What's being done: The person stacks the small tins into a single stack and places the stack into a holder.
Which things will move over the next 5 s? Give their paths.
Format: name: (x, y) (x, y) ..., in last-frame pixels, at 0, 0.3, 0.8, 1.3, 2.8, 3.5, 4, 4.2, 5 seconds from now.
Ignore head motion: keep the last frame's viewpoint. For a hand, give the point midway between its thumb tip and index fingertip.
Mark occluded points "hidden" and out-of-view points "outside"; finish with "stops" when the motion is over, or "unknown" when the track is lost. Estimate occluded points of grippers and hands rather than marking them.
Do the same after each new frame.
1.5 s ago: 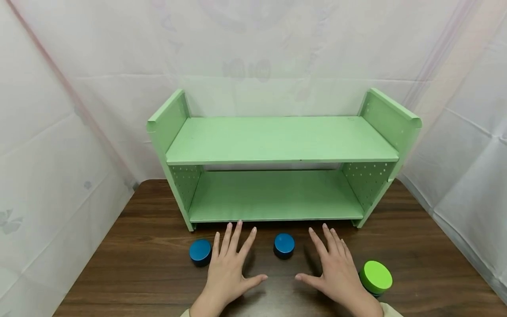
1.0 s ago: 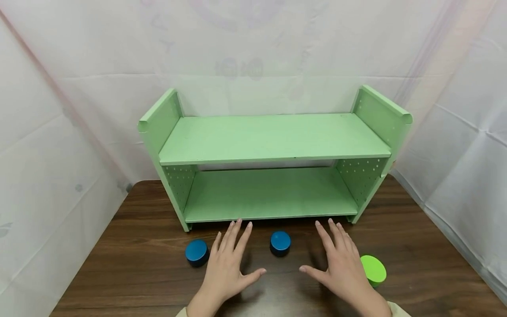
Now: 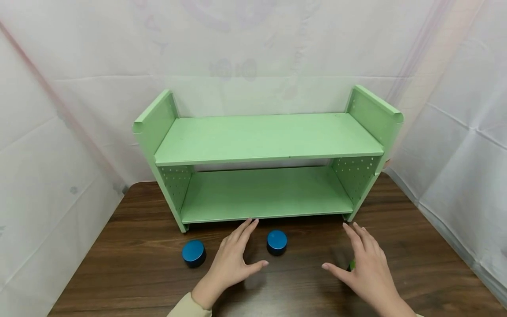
black jar with green lid: (352, 265) (352, 265) (352, 265) (352, 265) (352, 265) (373, 270) (373, 270) (374, 270) (378, 274)
left hand: (256, 241) (258, 240) (260, 238) (265, 238) (270, 242) stops
right hand: (328, 246) (335, 248) (344, 249) (353, 256) (356, 274) stops

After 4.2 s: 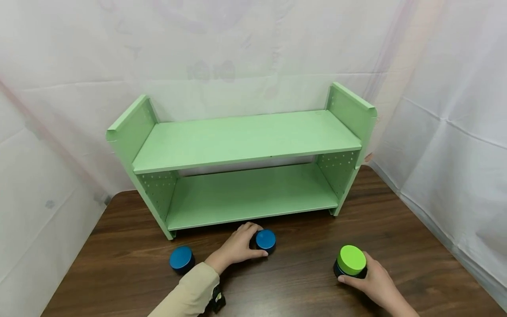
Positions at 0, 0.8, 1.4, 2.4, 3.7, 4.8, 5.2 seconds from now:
black jar with green lid: (350, 263) (352, 264) (348, 258) (341, 256) (326, 254) (309, 251) (304, 250)
right hand: (342, 266) (342, 266) (339, 261) (331, 261) (316, 258) (304, 254) (297, 254)

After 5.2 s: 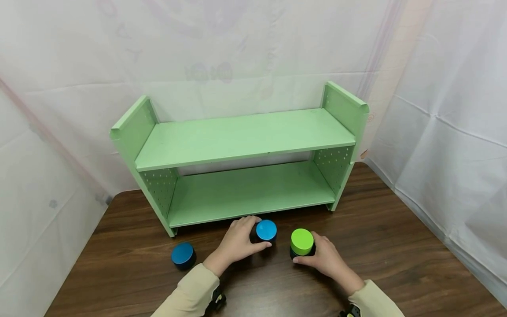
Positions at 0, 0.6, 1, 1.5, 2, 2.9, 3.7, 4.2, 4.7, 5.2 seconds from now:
black jar with green lid: (302, 244) (292, 244) (287, 243) (287, 245) (285, 250) stops
small tin with blue lid: (266, 232) (267, 227) (269, 222) (278, 225) (282, 232) stops
left hand: (260, 233) (261, 228) (263, 223) (272, 227) (276, 233) (279, 234) (261, 234) (246, 238) (233, 244) (216, 242)
right hand: (296, 248) (284, 247) (277, 248) (274, 247) (273, 246) (274, 245) (274, 249) stops

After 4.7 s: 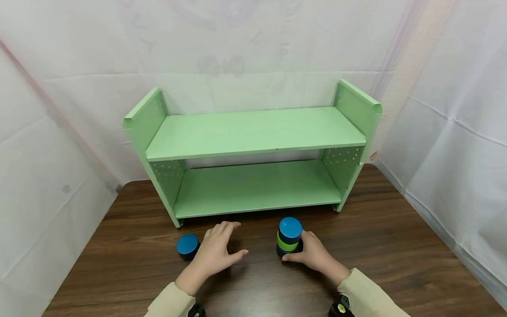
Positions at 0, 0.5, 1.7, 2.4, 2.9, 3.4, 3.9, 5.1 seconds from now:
left hand: (237, 238) (220, 235) (189, 237) (186, 243) (186, 245) (186, 246) (186, 247) (192, 249)

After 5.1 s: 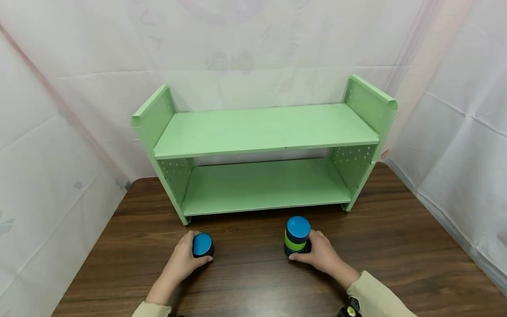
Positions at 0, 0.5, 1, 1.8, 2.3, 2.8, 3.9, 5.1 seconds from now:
small tin with blue lid: (203, 246) (204, 245) (206, 245) (211, 247) (212, 248) (215, 247) (220, 248) (230, 238)
left hand: (199, 247) (200, 246) (202, 246) (207, 249) (211, 249) (213, 249) (219, 249) (229, 238)

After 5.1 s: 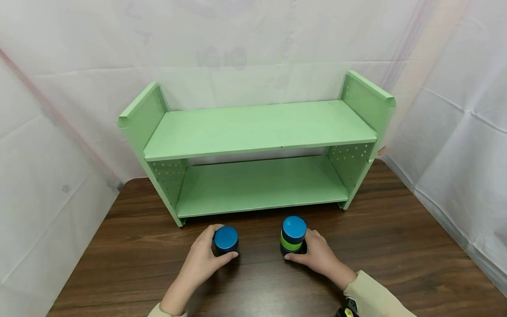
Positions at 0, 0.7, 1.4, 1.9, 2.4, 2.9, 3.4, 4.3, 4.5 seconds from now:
small tin with blue lid: (226, 240) (232, 239) (242, 236) (252, 234) (260, 230) (270, 228) (279, 226) (293, 221) (294, 221)
left hand: (225, 241) (231, 240) (240, 236) (251, 235) (259, 231) (269, 229) (278, 226) (291, 222) (292, 222)

